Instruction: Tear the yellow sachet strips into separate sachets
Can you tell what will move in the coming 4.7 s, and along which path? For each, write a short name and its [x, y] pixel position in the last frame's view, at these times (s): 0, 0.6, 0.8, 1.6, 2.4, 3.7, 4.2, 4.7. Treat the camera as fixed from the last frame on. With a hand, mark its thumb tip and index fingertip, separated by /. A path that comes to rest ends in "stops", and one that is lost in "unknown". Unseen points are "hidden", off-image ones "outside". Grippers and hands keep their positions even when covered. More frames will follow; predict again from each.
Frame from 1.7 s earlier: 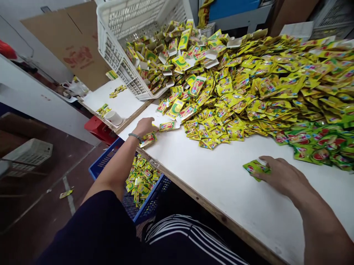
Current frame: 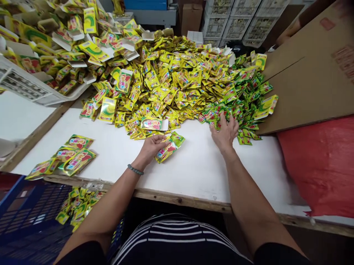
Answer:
small yellow-green printed carton: [165, 151] [162, 155] [157, 152] [154, 154] [162, 157] [160, 157] [162, 155] [163, 156]
green sachet: [176, 139] [174, 144] [168, 140] [166, 139] [173, 147] hidden hidden hidden
green sachet: hidden [196, 135] hidden hidden hidden hidden [190, 139] [190, 139]
yellow sachet: hidden hidden hidden [182, 125] [180, 141] [176, 140] [175, 140] hidden
left hand: [173, 143]/[167, 140] [170, 147]/[164, 143] [165, 144]/[159, 140] [163, 143]/[159, 140] [169, 148]/[169, 141] [169, 147]/[170, 142] [172, 148]/[171, 140] [174, 150]/[173, 141]
right hand: [210, 126]/[215, 117] [197, 132]/[194, 132] [182, 125]/[183, 128] [174, 125]/[182, 127] [177, 141]/[180, 140] [173, 143]/[178, 144] [174, 140]/[177, 143] [172, 140]/[171, 148]

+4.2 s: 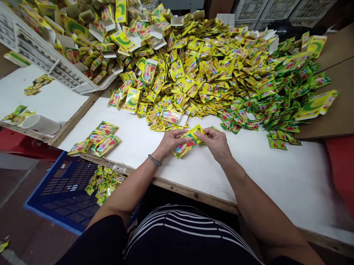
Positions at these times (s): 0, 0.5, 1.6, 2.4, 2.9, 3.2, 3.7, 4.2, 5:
small yellow-green printed carton: [185, 146] [187, 146] [185, 146] [181, 145] [139, 145] stops
small yellow-green printed carton: [171, 116] [171, 116] [171, 116] [171, 116] [171, 116] [173, 118] [182, 144] [179, 148] [173, 140]
green sachet: [204, 137] [204, 137] [204, 137] [204, 137] [204, 137] [204, 137] [200, 136] [188, 136] [181, 129]
left hand: [192, 140]/[191, 133] [195, 143]/[193, 134] [192, 138]/[184, 130] [187, 133]/[184, 129] [161, 125]/[159, 114] [172, 121]/[173, 115] [192, 140]/[187, 137] [188, 143]/[185, 137] [178, 132]/[175, 126]
right hand: [195, 133]/[197, 136] [193, 133]/[190, 140] [191, 136]/[191, 134] [185, 141]/[184, 132] [212, 133]/[218, 124] [211, 131]/[213, 130] [197, 136]/[197, 134] [188, 140]/[183, 132] [205, 129]/[204, 129]

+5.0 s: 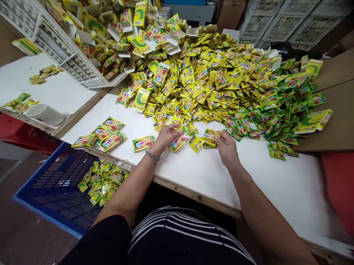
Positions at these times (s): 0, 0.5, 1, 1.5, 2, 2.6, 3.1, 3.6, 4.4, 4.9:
small yellow-green printed carton: [180, 141] [188, 149] [188, 150] [188, 152] [193, 148] [192, 140] [194, 141] [193, 145] [191, 144] [189, 142]
green sachet: [189, 131] [196, 142] hidden hidden hidden hidden hidden hidden hidden hidden
yellow sachet: [210, 135] [200, 141] [203, 141] [203, 142] [198, 139] hidden hidden hidden hidden hidden
left hand: [187, 133]/[183, 128] [198, 146]/[196, 139] [198, 147]/[195, 141] [197, 152]/[198, 144] [203, 147]/[199, 138] [198, 131]/[191, 124] [198, 133]/[196, 129] [199, 135]/[194, 133] [197, 134]/[194, 132] [195, 131]/[192, 130]
right hand: [212, 133]/[210, 133] [204, 137]/[199, 140] [201, 143]/[200, 141] [202, 144]/[200, 138] [201, 138]/[202, 138] [200, 135]/[199, 132] [200, 137]/[201, 128] [201, 138]/[198, 137] [201, 141]/[194, 136] [202, 141]/[199, 139]

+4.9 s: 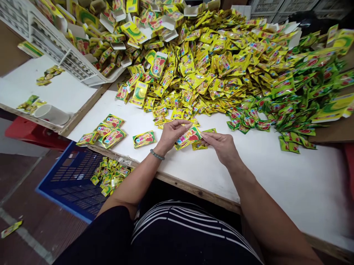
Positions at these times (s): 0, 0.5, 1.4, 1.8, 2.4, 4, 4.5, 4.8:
small yellow-green printed carton: [188, 138] [188, 139] [131, 139] stops
small yellow-green printed carton: [139, 93] [139, 93] [139, 93] [139, 93] [139, 93] [139, 93] [192, 142] [197, 140]
bunch of yellow and green sachets: [200, 144] [200, 144] [199, 143] [206, 137] [221, 129] [212, 136] [222, 129] [223, 130]
left hand: [193, 126]/[190, 125] [194, 128]/[192, 126] [151, 125]/[148, 122] [194, 128]/[193, 124] [217, 133]/[210, 127] [176, 127]/[174, 129] [205, 145]/[196, 139] [211, 138]/[204, 137]
right hand: [201, 135]/[199, 133] [200, 137]/[196, 135] [200, 140]/[197, 132] [203, 139]/[204, 137] [226, 125]/[225, 124] [210, 133]/[212, 135] [224, 126]/[222, 124] [226, 124]/[224, 124]

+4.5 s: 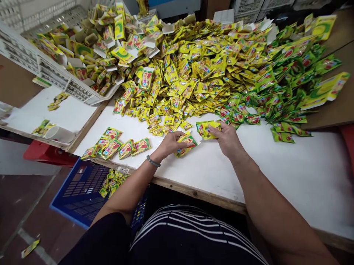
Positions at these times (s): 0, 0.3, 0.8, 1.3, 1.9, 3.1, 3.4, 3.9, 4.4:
small yellow-green printed carton: [185, 145] [189, 142] [195, 146] [192, 146] [189, 141] [187, 142] [187, 142] [183, 141] [134, 141]
bunch of yellow and green sachets: [208, 130] [210, 130] [207, 132] [198, 136] hidden hidden hidden hidden hidden
left hand: [194, 147]/[188, 141] [198, 139]/[194, 138] [203, 145]/[200, 141] [201, 145]/[197, 138] [194, 134]/[188, 127] [191, 133]/[187, 130] [189, 132]/[187, 131] [190, 130]/[187, 129] [138, 135]/[134, 132]
right hand: [208, 126]/[209, 125] [210, 124]/[211, 124] [203, 130]/[207, 131] [196, 133]/[196, 140] [194, 132]/[196, 134] [194, 135]/[193, 135] [195, 135]/[193, 135] [190, 135]/[184, 136] [209, 128]/[208, 124]

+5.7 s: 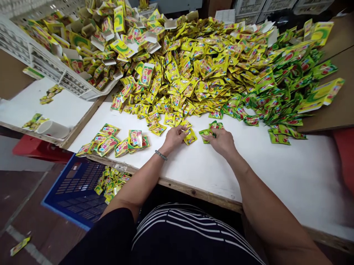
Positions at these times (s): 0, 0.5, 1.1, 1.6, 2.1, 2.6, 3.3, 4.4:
small yellow-green printed carton: [147, 74] [147, 74] [147, 74] [147, 74] [145, 75] [192, 134] [194, 143] [189, 138]
yellow sachet: [190, 136] [191, 133] [191, 133] [196, 140] [197, 139] [210, 122] [200, 130] hidden
green sachet: [206, 135] [199, 134] [197, 132] [202, 136] [203, 137] [220, 120] [204, 130] hidden
left hand: [193, 133]/[188, 132] [197, 134]/[186, 130] [196, 130]/[189, 129] [196, 133]/[191, 133] [148, 77]/[141, 76] [193, 134]/[189, 132] [203, 143]/[200, 134] unknown
right hand: [201, 134]/[207, 138] [194, 133]/[200, 136] [195, 130]/[198, 131] [196, 136]/[198, 135] [197, 136]/[199, 135] [215, 121]/[216, 119] [200, 127]/[204, 134] [197, 129]/[197, 126]

